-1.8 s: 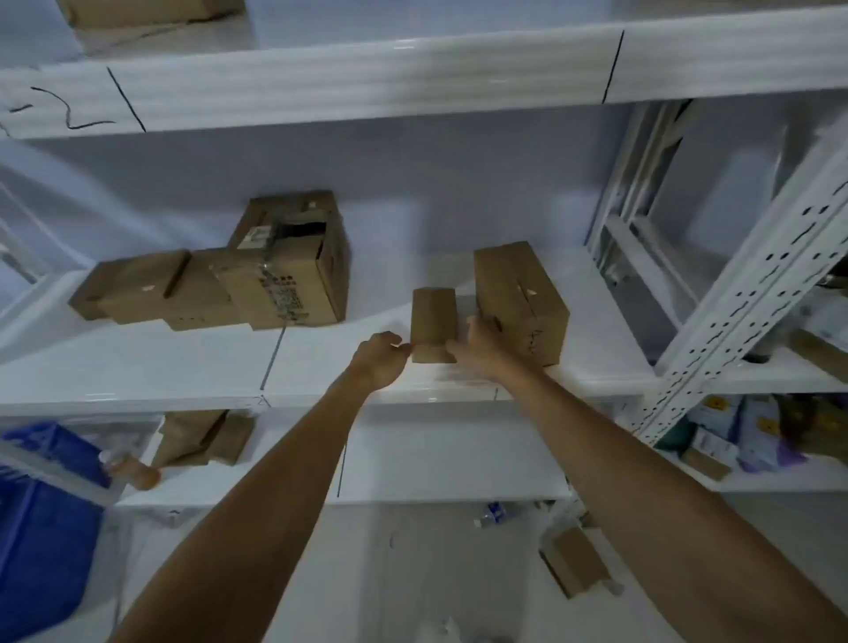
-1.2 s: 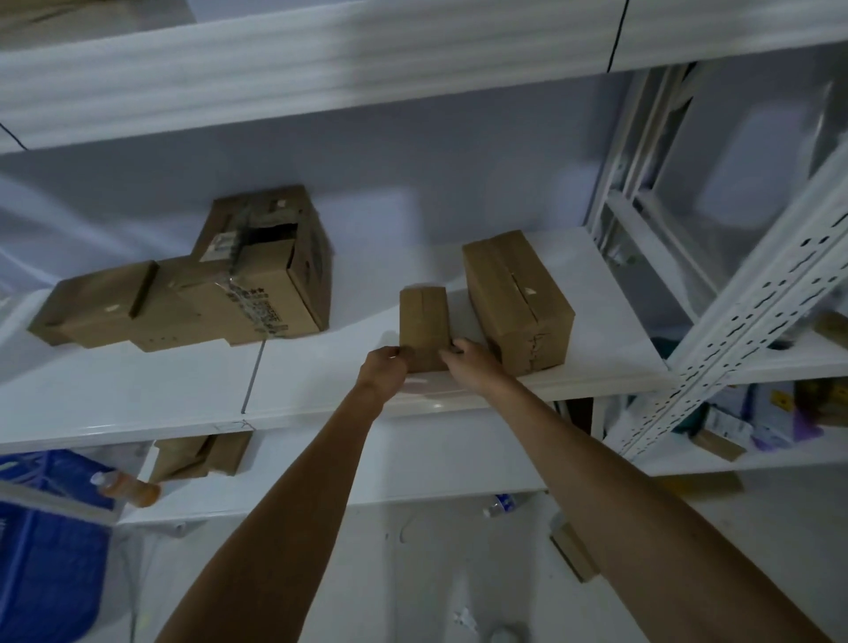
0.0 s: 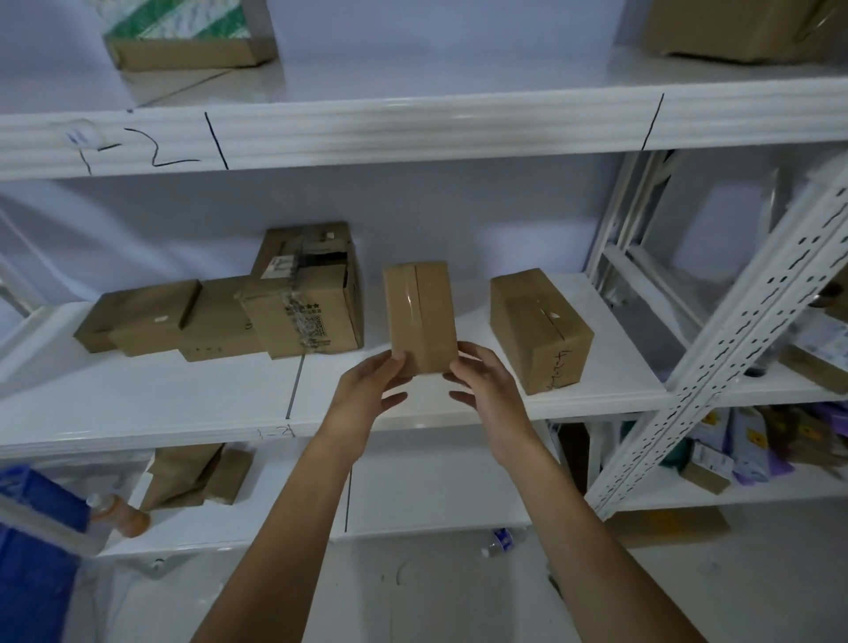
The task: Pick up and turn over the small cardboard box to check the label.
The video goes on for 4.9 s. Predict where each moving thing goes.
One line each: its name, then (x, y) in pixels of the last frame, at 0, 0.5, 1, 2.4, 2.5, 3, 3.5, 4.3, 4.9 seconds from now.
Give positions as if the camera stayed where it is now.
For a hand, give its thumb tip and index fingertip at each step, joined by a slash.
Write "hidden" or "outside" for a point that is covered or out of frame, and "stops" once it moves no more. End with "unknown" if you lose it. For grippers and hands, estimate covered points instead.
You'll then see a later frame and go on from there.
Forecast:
small cardboard box with label: (420, 317) (423, 304) (416, 306) (433, 327) (436, 326) (457, 323) (456, 313) (444, 312) (458, 287)
left hand: (400, 355)/(407, 354) (401, 347)/(407, 339) (405, 346)/(408, 343) (428, 359)/(414, 356) (430, 354)/(415, 353) (424, 357)/(427, 356) (435, 365)/(436, 353) (416, 360)/(421, 354) (420, 365)/(425, 347)
right hand: (451, 361)/(452, 346) (455, 346)/(455, 332) (452, 351)/(458, 326) (450, 344)/(455, 336) (440, 350)/(455, 340) (466, 350)/(459, 346) (469, 349)/(462, 332) (463, 351)/(459, 334) (487, 347)/(485, 314)

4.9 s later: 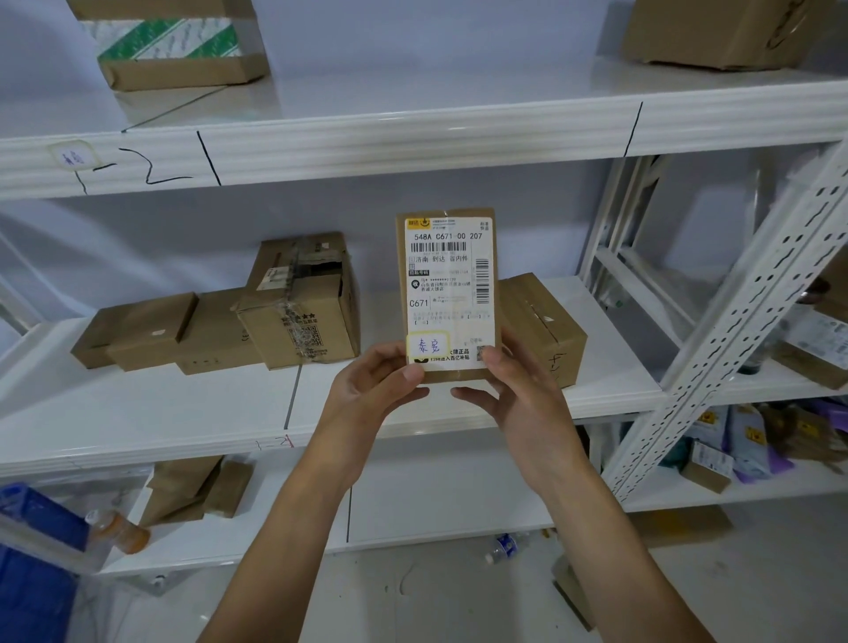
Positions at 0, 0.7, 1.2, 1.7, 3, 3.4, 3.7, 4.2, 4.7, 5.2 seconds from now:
small cardboard box with label: (448, 294) (452, 293) (449, 304) (445, 309) (355, 320) (202, 347) (80, 330) outside outside outside
left hand: (413, 372)/(418, 354) (419, 369)/(422, 352) (421, 355)/(427, 346) (427, 353)/(427, 348) (335, 384)/(334, 345) (139, 444)/(140, 391) outside outside outside outside
right hand: (478, 352)/(476, 319) (483, 350)/(481, 317) (469, 345)/(471, 324) (464, 345)/(461, 329) (381, 364)/(384, 342) (212, 415)/(230, 379) (58, 404)/(91, 366) outside outside outside

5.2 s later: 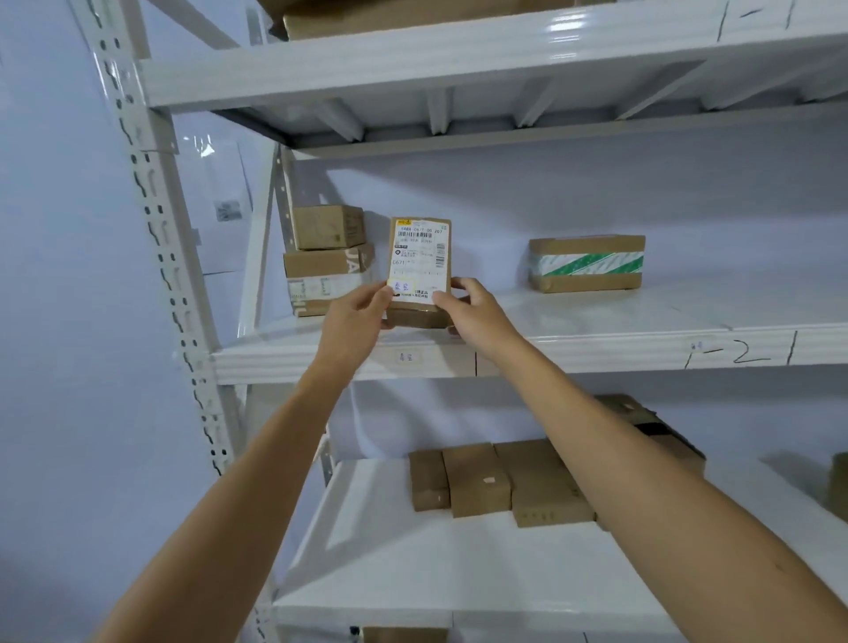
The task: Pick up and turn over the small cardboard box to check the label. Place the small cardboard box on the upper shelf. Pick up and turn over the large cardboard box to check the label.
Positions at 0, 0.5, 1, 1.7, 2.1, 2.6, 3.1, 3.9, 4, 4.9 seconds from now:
small cardboard box with label: (419, 270) (412, 306) (410, 307) (410, 307) hidden hidden hidden hidden hidden hidden
large cardboard box with label and handwriting: (839, 487) (839, 487) (839, 487) (839, 487) (839, 487) (839, 487) outside outside outside outside
left hand: (385, 290)/(394, 284) (383, 294)/(391, 314) (364, 298)/(364, 291) (699, 368)/(712, 371) outside outside outside outside outside outside
right hand: (431, 293)/(441, 286) (421, 286)/(429, 311) (460, 283)/(458, 299) (755, 374)/(742, 377) outside outside outside outside outside outside

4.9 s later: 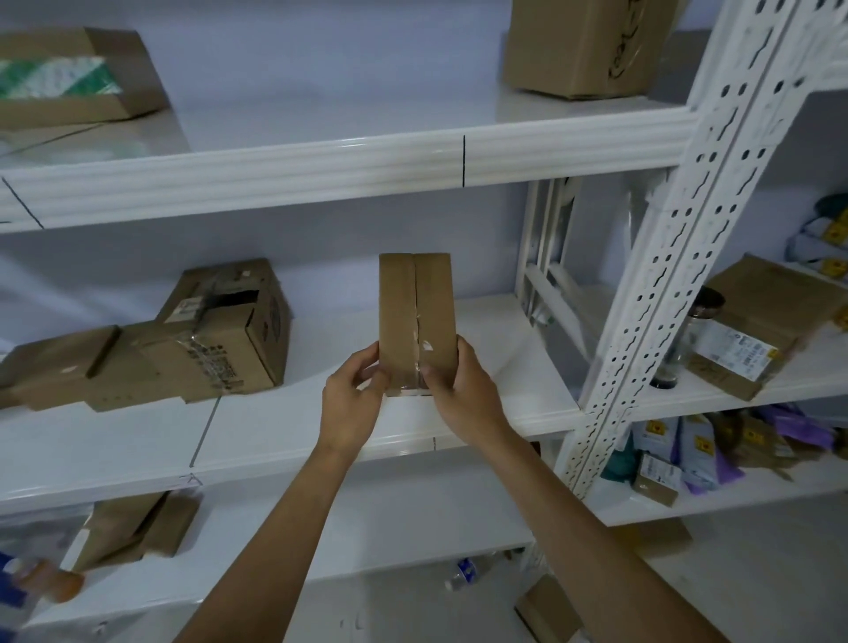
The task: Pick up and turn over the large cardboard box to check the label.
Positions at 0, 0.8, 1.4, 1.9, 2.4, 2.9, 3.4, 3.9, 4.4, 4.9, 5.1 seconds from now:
large cardboard box with label and handwriting: (417, 322) (402, 333) (395, 371) (401, 342) (404, 330) (413, 335) (428, 341) (434, 339) (391, 335) (385, 332) (392, 332)
left hand: (382, 368)/(383, 344) (398, 363)/(360, 352) (375, 379)/(378, 387) (365, 363)/(364, 366) (365, 376)/(363, 361) (380, 398)/(362, 368) (417, 396)/(371, 368) (418, 389)/(378, 368) (339, 380)/(365, 373) (336, 378)/(355, 374) (339, 372)/(354, 371)
right hand: (422, 364)/(442, 338) (390, 383)/(405, 341) (421, 393)/(432, 366) (442, 358)/(428, 371) (434, 368)/(429, 358) (438, 365)/(432, 363) (464, 370)/(447, 370) (468, 374)/(453, 375) (388, 393)/(440, 354) (410, 383)/(441, 349) (419, 375)/(432, 350)

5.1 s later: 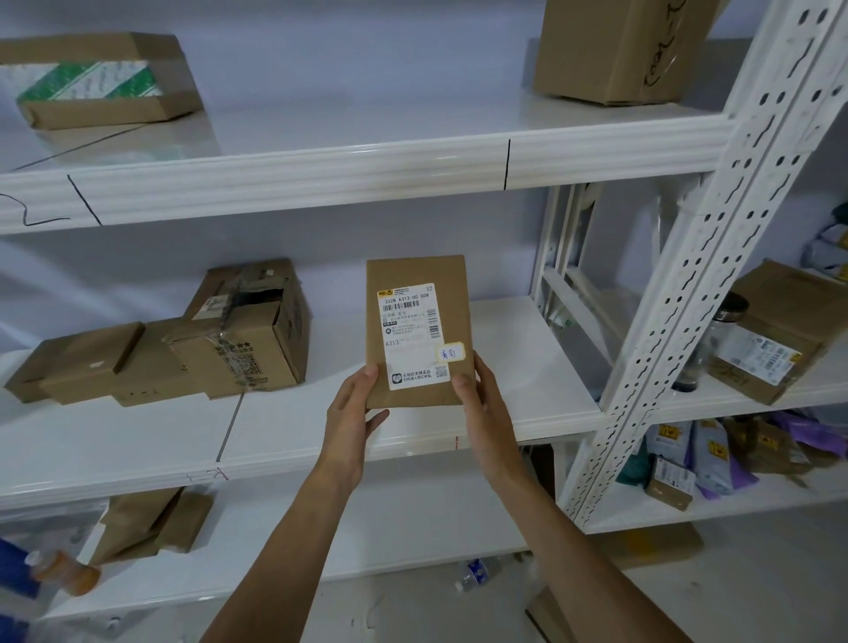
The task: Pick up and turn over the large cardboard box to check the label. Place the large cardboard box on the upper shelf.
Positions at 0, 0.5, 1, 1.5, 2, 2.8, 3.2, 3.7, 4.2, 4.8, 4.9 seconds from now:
large cardboard box with label and handwriting: (420, 331) (427, 331) (426, 332) (434, 333) (420, 323) (423, 338) (360, 353) (143, 410) outside outside outside
left hand: (374, 369)/(385, 368) (381, 377)/(381, 363) (372, 392)/(365, 371) (380, 393)/(371, 370) (382, 364)/(391, 362) (383, 372)/(396, 377) (322, 410)/(337, 408) (75, 489)/(115, 486) outside outside outside
right hand: (454, 373)/(463, 349) (473, 373)/(469, 351) (484, 390)/(479, 356) (493, 395)/(488, 359) (464, 357)/(462, 340) (460, 361)/(453, 356) (411, 371)/(407, 363) (221, 434)/(230, 400) outside outside outside

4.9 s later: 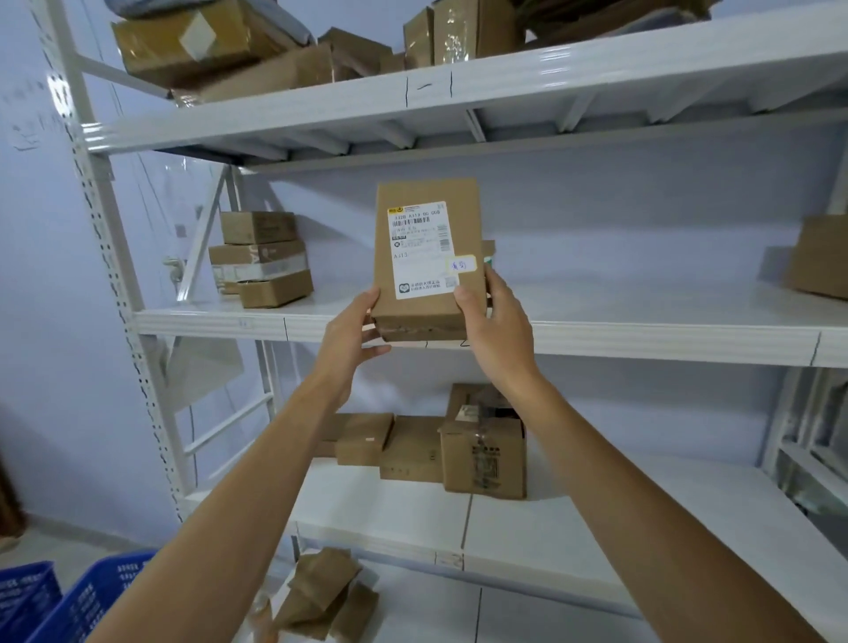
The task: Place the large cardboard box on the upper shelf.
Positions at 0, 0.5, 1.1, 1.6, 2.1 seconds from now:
large cardboard box with label and handwriting: (428, 260) (431, 237) (426, 263) (432, 278) (430, 277)
left hand: (376, 290)/(394, 300) (383, 242)/(410, 254) (390, 255)/(407, 272) (399, 296)/(396, 287) (395, 296)/(384, 290)
right hand: (461, 281)/(466, 261) (478, 239)/(457, 232) (450, 242)/(448, 254) (445, 274)/(456, 288) (458, 273)/(476, 276)

